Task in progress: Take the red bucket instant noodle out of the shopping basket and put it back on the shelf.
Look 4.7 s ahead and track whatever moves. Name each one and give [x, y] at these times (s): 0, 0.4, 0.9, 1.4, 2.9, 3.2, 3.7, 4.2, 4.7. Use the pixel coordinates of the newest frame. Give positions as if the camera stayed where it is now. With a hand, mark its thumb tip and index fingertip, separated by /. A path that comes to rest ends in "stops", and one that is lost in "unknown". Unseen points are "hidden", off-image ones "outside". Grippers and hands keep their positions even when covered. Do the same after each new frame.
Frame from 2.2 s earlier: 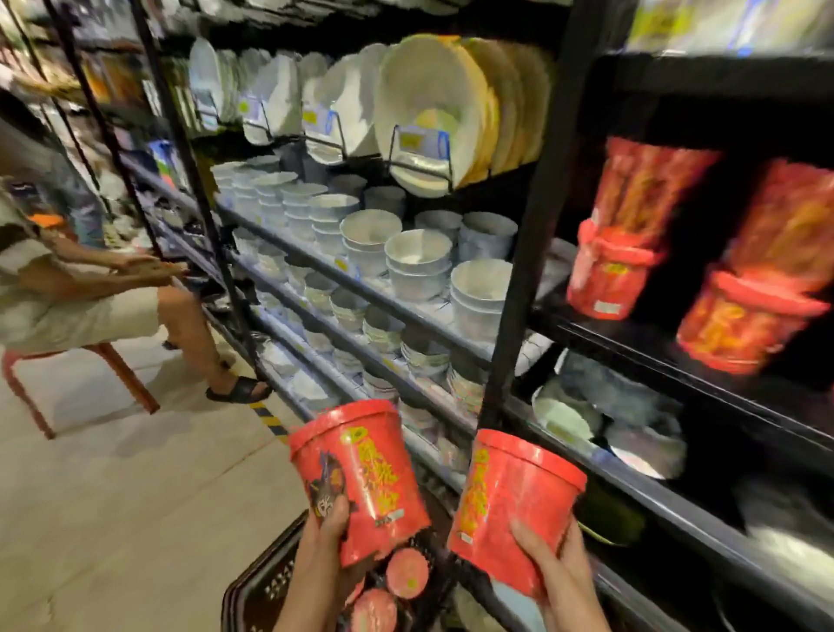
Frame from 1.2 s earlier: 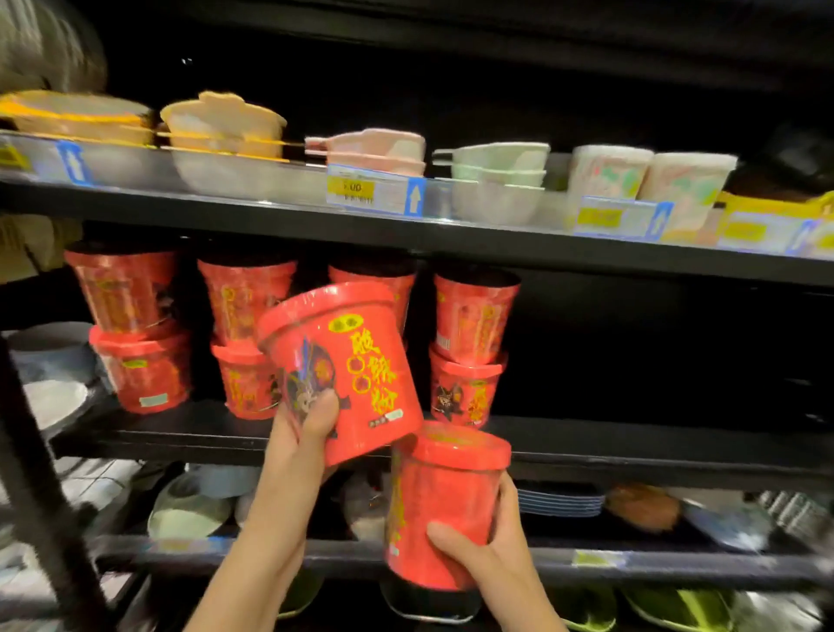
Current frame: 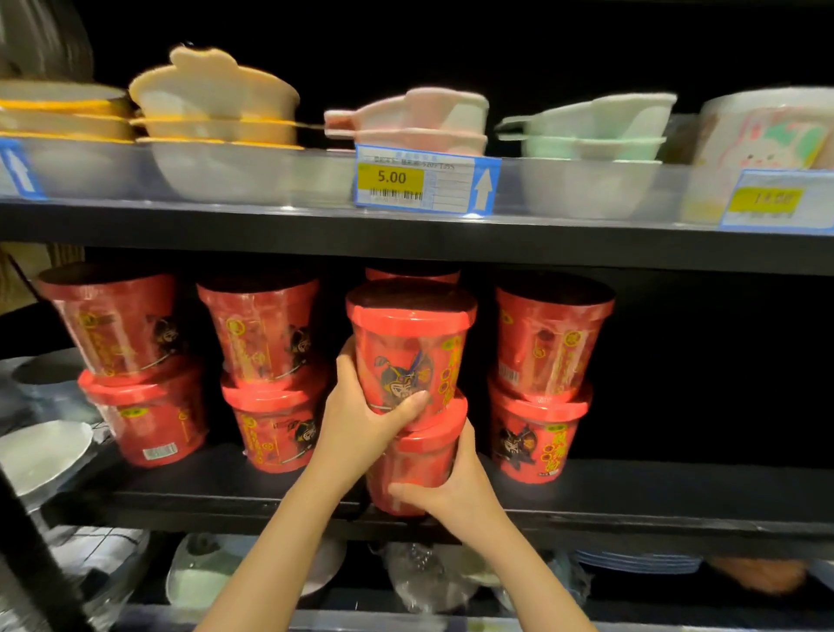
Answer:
red instant noodle bucket: [410, 349] [408, 331] stops
red instant noodle bucket: [416, 463] [411, 432] stops
left hand: [429, 399]/[375, 341] [421, 371]/[376, 311] [419, 373]/[376, 313] [393, 400]/[355, 352] outside outside outside outside outside
right hand: [385, 491]/[440, 398] [385, 457]/[433, 398] [384, 459]/[433, 408] [422, 467]/[456, 424] outside outside outside outside outside

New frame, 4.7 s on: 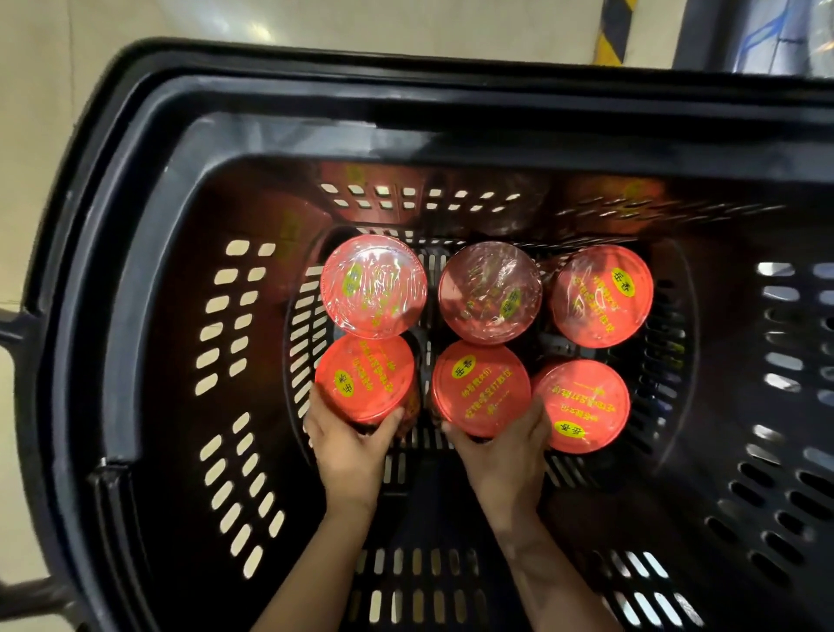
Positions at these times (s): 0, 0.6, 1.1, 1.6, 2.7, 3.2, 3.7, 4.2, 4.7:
red instant noodle bucket: [366, 381] [368, 380] [369, 390] [345, 457] hidden hidden hidden hidden hidden
red instant noodle bucket: [481, 388] [483, 381] [478, 386] [568, 458] hidden hidden hidden hidden hidden
left hand: [404, 410]/[323, 372] [415, 412]/[341, 374] [406, 394]/[335, 374] [390, 464]/[289, 422] unknown
right hand: [444, 423]/[540, 391] [458, 394]/[510, 383] [443, 392]/[508, 373] [510, 469]/[574, 430] unknown

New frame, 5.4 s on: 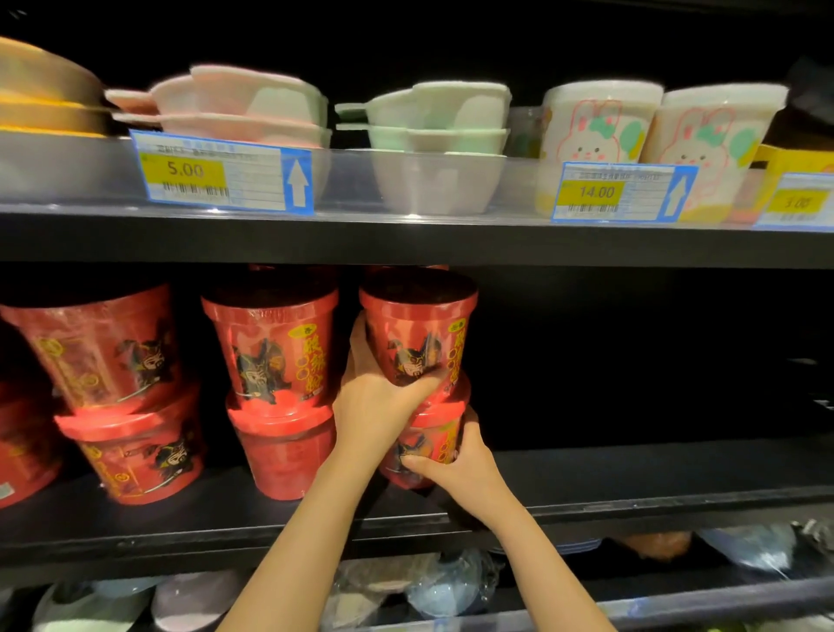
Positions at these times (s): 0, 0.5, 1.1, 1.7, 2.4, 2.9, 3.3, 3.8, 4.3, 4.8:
left hand: [438, 367]/[402, 404] [401, 414]/[364, 360] outside unknown
right hand: [400, 461]/[440, 420] [423, 478]/[461, 426] outside outside outside outside outside outside outside outside

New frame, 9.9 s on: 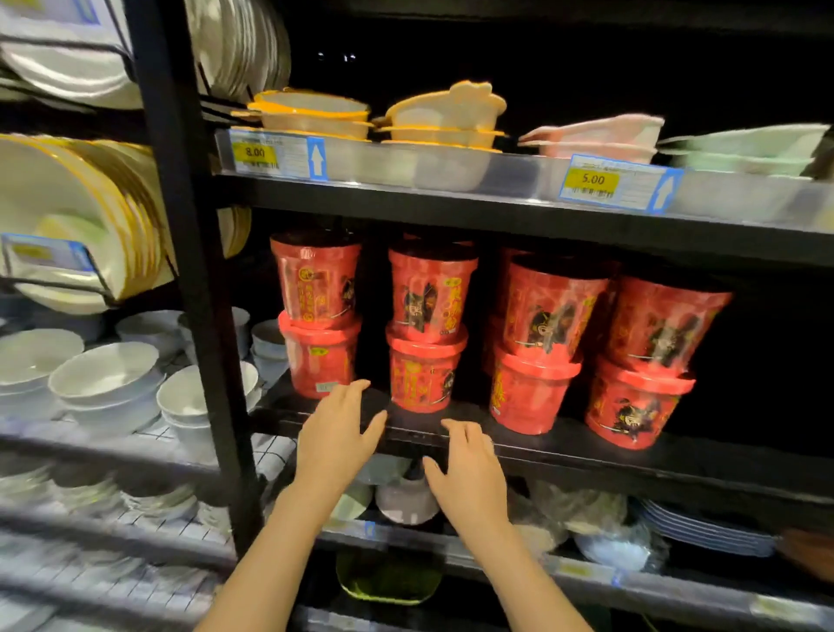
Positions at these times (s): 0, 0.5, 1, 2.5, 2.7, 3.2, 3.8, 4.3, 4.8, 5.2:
red instant noodle bucket: hidden outside outside outside outside outside outside outside [44, 563] [121, 508]
left hand: [383, 409]/[365, 376] outside outside outside outside outside outside outside outside outside
right hand: [422, 448]/[443, 408] outside outside outside outside outside outside outside [21, 591]/[95, 544] [114, 537]/[190, 474]

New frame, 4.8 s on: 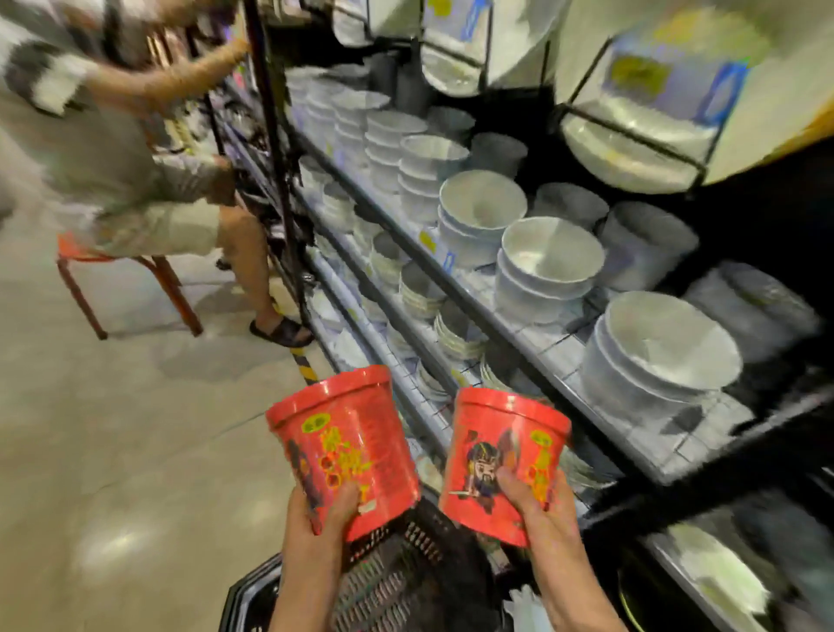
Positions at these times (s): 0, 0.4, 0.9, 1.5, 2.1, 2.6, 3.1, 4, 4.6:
red instant noodle bucket: [344, 453] [509, 480] hidden outside outside outside outside outside hidden
red instant noodle bucket: [504, 464] outside hidden outside outside outside outside outside hidden
left hand: [372, 492]/[347, 459] [503, 539]/[459, 385] unknown
right hand: [487, 483]/[511, 442] outside/[785, 564] outside outside outside outside outside outside unknown

